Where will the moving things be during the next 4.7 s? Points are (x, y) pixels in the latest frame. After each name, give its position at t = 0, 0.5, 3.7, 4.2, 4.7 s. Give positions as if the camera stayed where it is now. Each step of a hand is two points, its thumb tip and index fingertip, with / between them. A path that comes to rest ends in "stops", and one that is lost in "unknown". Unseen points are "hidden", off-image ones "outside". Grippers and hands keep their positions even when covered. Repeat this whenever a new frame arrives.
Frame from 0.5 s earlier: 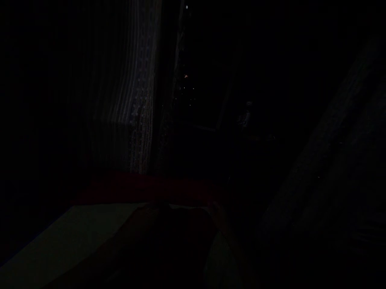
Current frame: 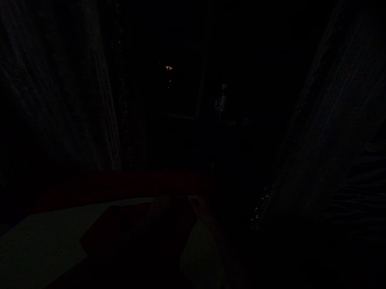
red shirt: (148, 245) (150, 252) (154, 261) (163, 258) (171, 264)
left hand: (180, 205)/(176, 198) (183, 209)/(180, 202) (139, 264)/(146, 258) unknown
right hand: (189, 199)/(190, 202) (188, 198)/(189, 202) (159, 243)/(163, 246) (177, 215)/(173, 201) (186, 218)/(185, 207)

